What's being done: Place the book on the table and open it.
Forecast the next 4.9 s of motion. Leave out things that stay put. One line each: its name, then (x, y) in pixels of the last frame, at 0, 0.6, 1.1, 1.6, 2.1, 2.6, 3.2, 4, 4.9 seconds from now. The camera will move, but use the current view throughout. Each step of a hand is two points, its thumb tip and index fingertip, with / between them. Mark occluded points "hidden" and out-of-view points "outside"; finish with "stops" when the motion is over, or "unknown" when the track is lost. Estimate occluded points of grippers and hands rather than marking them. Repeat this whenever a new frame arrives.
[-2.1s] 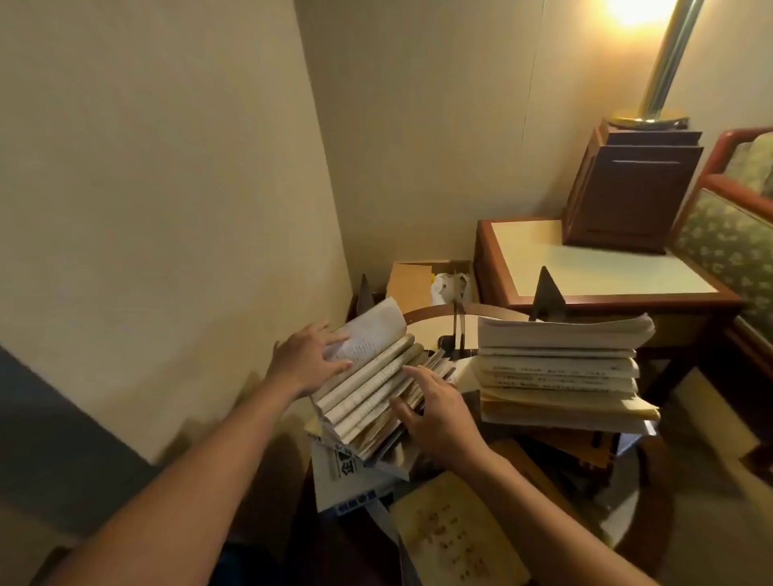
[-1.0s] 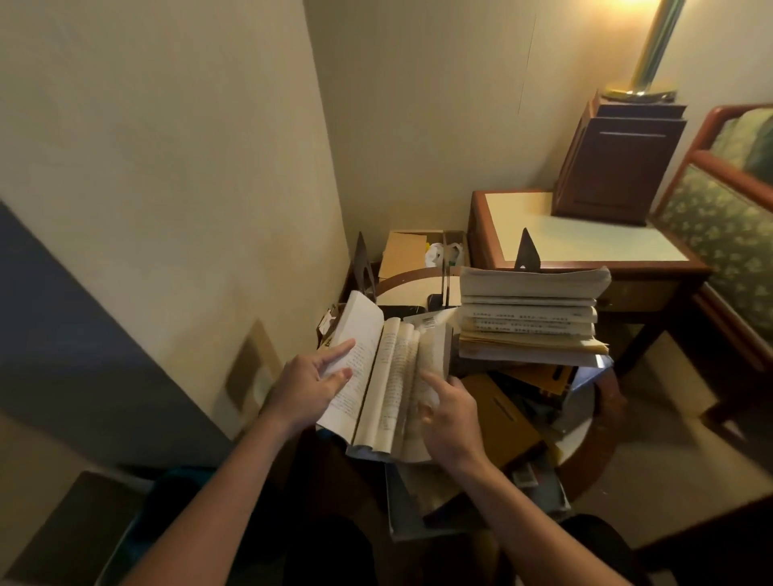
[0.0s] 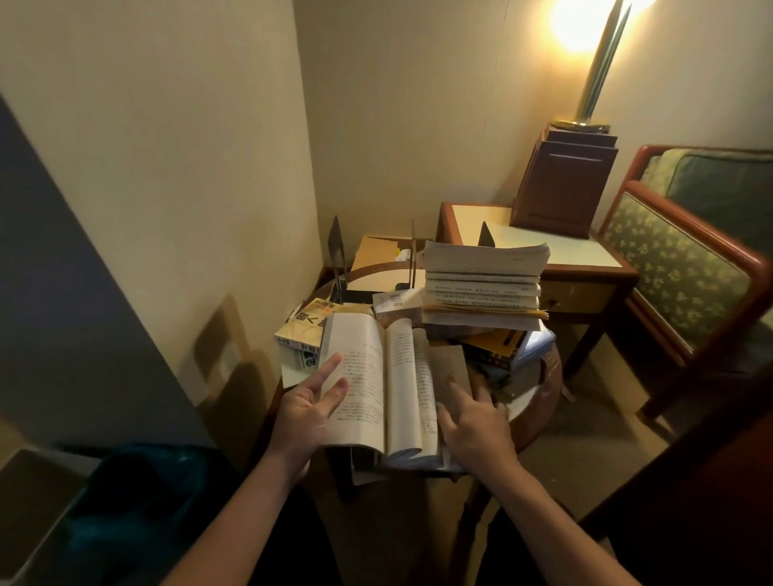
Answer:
gray paperback book: (389, 387) (381, 389) (370, 388) (373, 382) (370, 390) (379, 398) stops
left hand: (347, 383)/(341, 354) (340, 385)/(334, 359) (334, 384)/(328, 358) (317, 372)/(318, 354) (354, 402)/(316, 366) (342, 404)/(341, 364) (355, 372)/(349, 347) (351, 364)/(350, 341) (344, 393)/(336, 367)
right hand: (438, 403)/(452, 376) (387, 464)/(395, 380) (384, 446)/(402, 365) (334, 444)/(350, 365) (366, 394)/(366, 354) (363, 402)/(367, 358) (375, 395)/(377, 359) (368, 399)/(371, 358) (368, 400)/(371, 359)

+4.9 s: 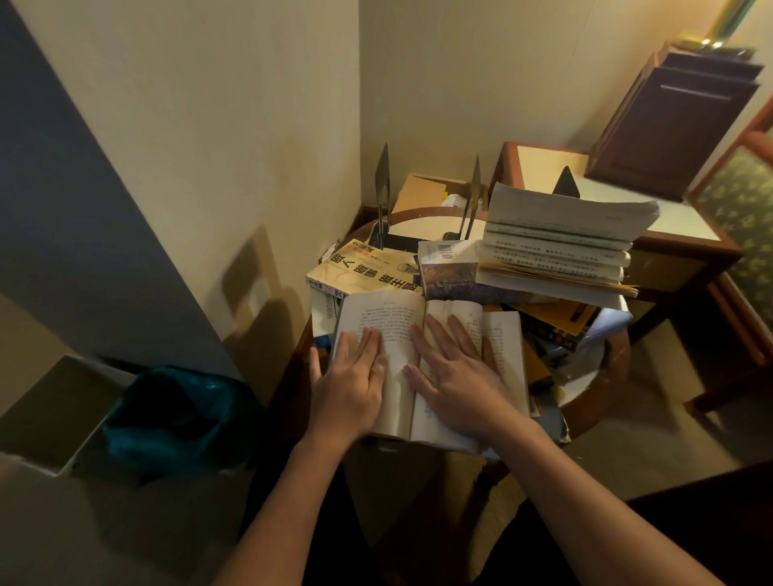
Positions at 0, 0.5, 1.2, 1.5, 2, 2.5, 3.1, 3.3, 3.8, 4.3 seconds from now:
gray paperback book: (419, 369) (417, 369) (418, 369) (418, 369) (419, 367) (420, 367) (418, 356) (418, 357) (420, 368) (443, 368)
left hand: (381, 353)/(373, 323) (377, 356)/(371, 326) (385, 336)/(387, 310) (386, 347)/(375, 316) (384, 359)/(349, 308) (381, 362)/(352, 312) (369, 348)/(358, 308) (354, 339)/(358, 308) (380, 354)/(343, 320) (398, 362)/(361, 326)
right hand: (407, 365)/(414, 318) (406, 364)/(415, 317) (406, 363)/(415, 317) (406, 364)/(414, 319) (408, 365)/(420, 316) (418, 378)/(473, 310) (386, 347)/(427, 296) (399, 343)/(415, 301) (397, 364)/(405, 320) (426, 365)/(435, 321)

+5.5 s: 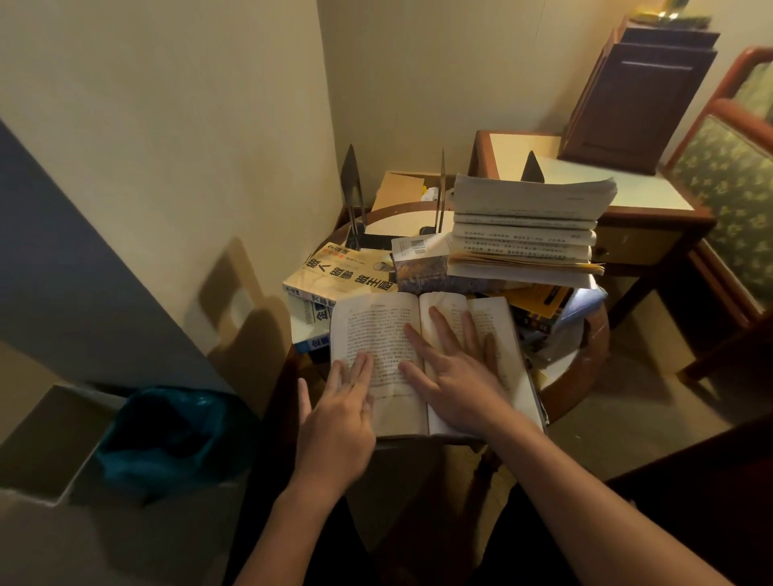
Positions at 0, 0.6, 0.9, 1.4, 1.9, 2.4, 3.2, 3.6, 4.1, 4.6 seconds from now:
left hand: (366, 388)/(365, 344) (376, 330)/(382, 290) (381, 385)/(380, 340) (387, 346)/(377, 305) (383, 382)/(373, 338) (382, 344)/(371, 306) (367, 382)/(365, 340) (375, 343)/(373, 308) (379, 360)/(336, 325) (368, 359)/(341, 315)
right hand: (402, 363)/(407, 319) (402, 361)/(407, 317) (403, 362)/(408, 318) (402, 362)/(407, 317) (402, 364)/(407, 318) (402, 363)/(408, 317) (401, 362)/(408, 317) (400, 363)/(408, 318) (402, 360)/(411, 315) (424, 351)/(461, 296)

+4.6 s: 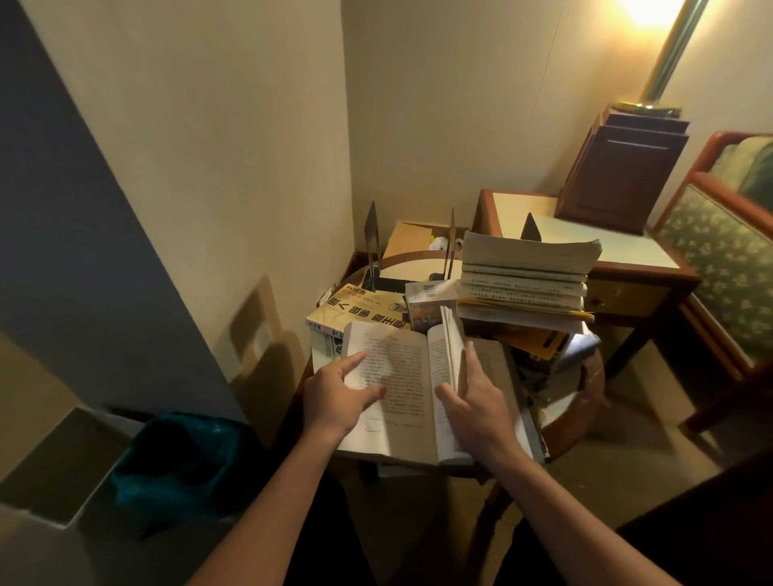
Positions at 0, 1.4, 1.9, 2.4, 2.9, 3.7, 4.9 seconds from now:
left hand: (386, 388)/(362, 348) (391, 398)/(393, 364) (393, 372)/(398, 337) (387, 414)/(394, 372) (386, 373)/(388, 339) (383, 368)/(384, 336) (396, 413)/(381, 366)
right hand: (436, 383)/(469, 335) (415, 398)/(411, 361) (414, 399)/(412, 361) (411, 400)/(411, 360) (412, 400)/(411, 361) (410, 400)/(410, 360) (485, 431)/(491, 397)

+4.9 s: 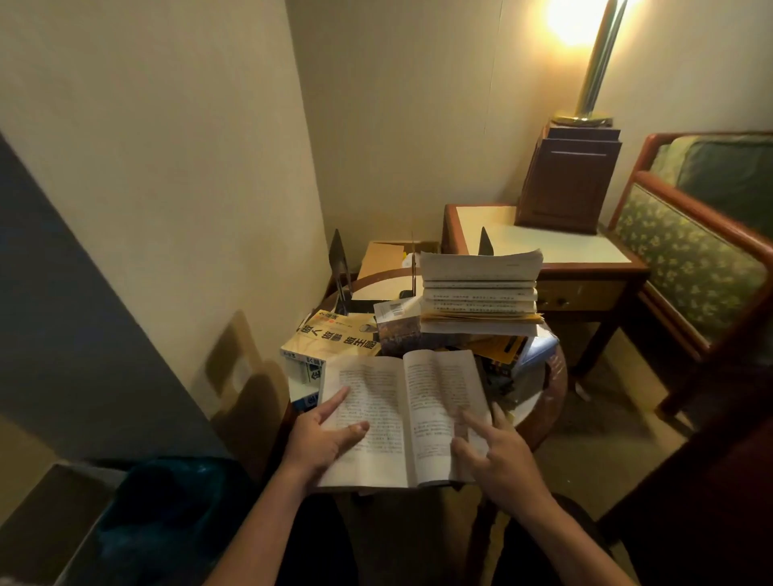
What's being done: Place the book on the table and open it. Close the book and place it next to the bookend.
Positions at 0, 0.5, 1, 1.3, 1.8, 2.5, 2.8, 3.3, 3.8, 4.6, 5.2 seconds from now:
gray paperback book: (406, 419) (417, 417) (428, 406) (440, 396) (457, 397) (465, 398) (461, 410) (447, 380) (449, 372) (459, 371) (365, 263)
left hand: (367, 432)/(351, 388) (372, 417)/(365, 370) (395, 398)/(400, 354) (416, 386)/(405, 328) (433, 384)/(426, 350) (463, 416)/(463, 386) (452, 424)/(439, 388) (435, 344)/(408, 303) (422, 330)/(384, 282) (387, 280)/(406, 276) (322, 237)/(332, 228)
right hand: (451, 439)/(456, 405) (465, 433)/(479, 398) (460, 401)/(462, 350) (455, 390)/(451, 343) (445, 382)/(454, 336) (469, 385)/(469, 348) (483, 403)/(475, 360) (469, 345)/(464, 321) (463, 335)/(469, 302) (450, 326)/(427, 297) (414, 367)/(399, 358)

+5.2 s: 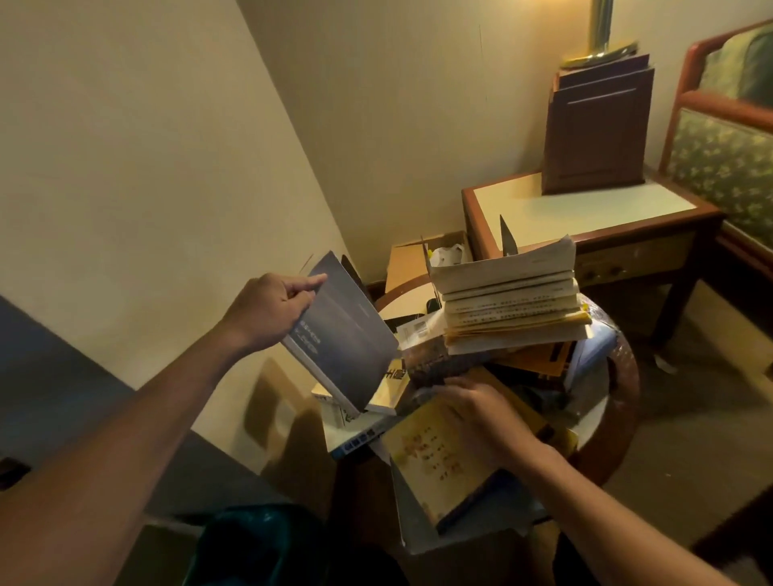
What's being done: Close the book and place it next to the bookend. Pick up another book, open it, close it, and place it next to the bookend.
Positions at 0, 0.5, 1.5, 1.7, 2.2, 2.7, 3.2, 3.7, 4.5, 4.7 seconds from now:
gray paperback book: (338, 332) (347, 270) (381, 291) (381, 292) (376, 286) stops
book with yellowed folded pages: (511, 300) (511, 300) (511, 300) (511, 300) (511, 300) (513, 297) (514, 294) (501, 333) (454, 429) (449, 434)
left hand: (310, 287)/(321, 272) (319, 246)/(322, 235) (364, 283)/(367, 262) (368, 285)/(373, 266) (380, 289)/(383, 271) (478, 294)/(493, 273) (483, 274)/(505, 250) (462, 313)/(468, 278) (392, 449)/(382, 405) (396, 442)/(385, 400)
right hand: (445, 403)/(428, 392) (447, 404)/(442, 382) (448, 412)/(449, 396) (448, 413)/(448, 396) (447, 402)/(445, 373) (534, 348)/(558, 311) (520, 322)/(551, 291) (563, 355)/(573, 312) (528, 424)/(529, 386) (485, 428)/(488, 379)

